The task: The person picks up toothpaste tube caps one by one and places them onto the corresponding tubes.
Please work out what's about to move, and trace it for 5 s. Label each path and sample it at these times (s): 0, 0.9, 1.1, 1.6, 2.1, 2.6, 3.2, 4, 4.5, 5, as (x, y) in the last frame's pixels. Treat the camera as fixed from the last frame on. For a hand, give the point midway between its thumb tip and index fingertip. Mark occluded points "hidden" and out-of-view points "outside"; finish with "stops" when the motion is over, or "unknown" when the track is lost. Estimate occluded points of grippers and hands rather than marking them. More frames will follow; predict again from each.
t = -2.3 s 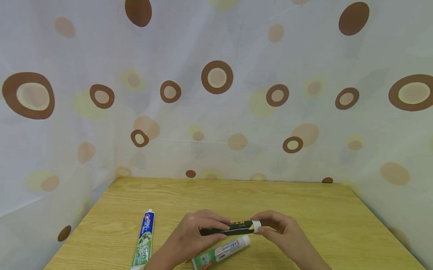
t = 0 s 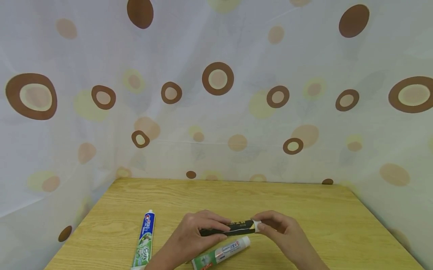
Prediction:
wide white toothpaste cap: (258, 226) (257, 223) (257, 224) (258, 225) (257, 227) (256, 228) (256, 227) (256, 227) (256, 225) (251, 220)

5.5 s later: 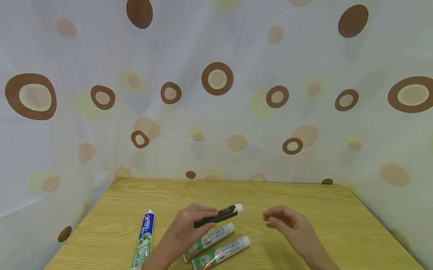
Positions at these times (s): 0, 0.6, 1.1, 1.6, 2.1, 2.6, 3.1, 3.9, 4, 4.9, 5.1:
black toothpaste tube: (214, 218) (205, 214) (200, 215) (197, 218) (195, 221) (193, 223) (193, 224) (190, 228) stops
wide white toothpaste cap: (239, 208) (226, 203) (218, 204) (213, 207) (210, 209) (205, 207) stops
small white toothpaste cap: hidden hidden hidden hidden (300, 240) (299, 241) (298, 238) (296, 233) (296, 232) (295, 227) (295, 226)
left hand: (222, 218) (214, 213) (208, 215) (205, 218) (204, 221) (202, 226) (201, 229) (187, 216) (182, 215) (159, 225) (159, 225)
right hand: (269, 212) (280, 210) (287, 218) (298, 230) (299, 236) (300, 237) (297, 235) (294, 228) (294, 228) (292, 221) (291, 222)

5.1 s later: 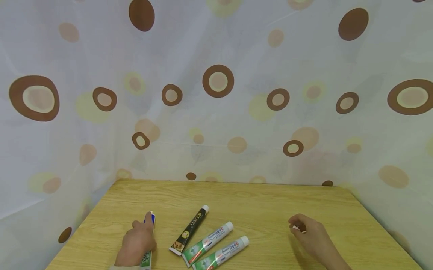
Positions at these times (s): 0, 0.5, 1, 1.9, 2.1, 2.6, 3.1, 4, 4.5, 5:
blue and green toothpaste tube: (147, 243) (149, 236) (157, 221) (167, 212) (170, 211) (184, 210) (192, 218) (206, 225) (210, 226) (212, 227)
small white toothpaste cap: (295, 228) (295, 228) (295, 228) (294, 227) (293, 228) (293, 228) (289, 228) (281, 228) (270, 227) (261, 227)
left hand: (159, 226) (161, 218) (167, 211) (182, 205) (186, 204) (197, 206) (207, 215) (217, 224) (220, 228) (222, 229)
right hand: (292, 224) (292, 223) (291, 223) (290, 223) (290, 223) (289, 224) (286, 224) (278, 224) (270, 222) (262, 222)

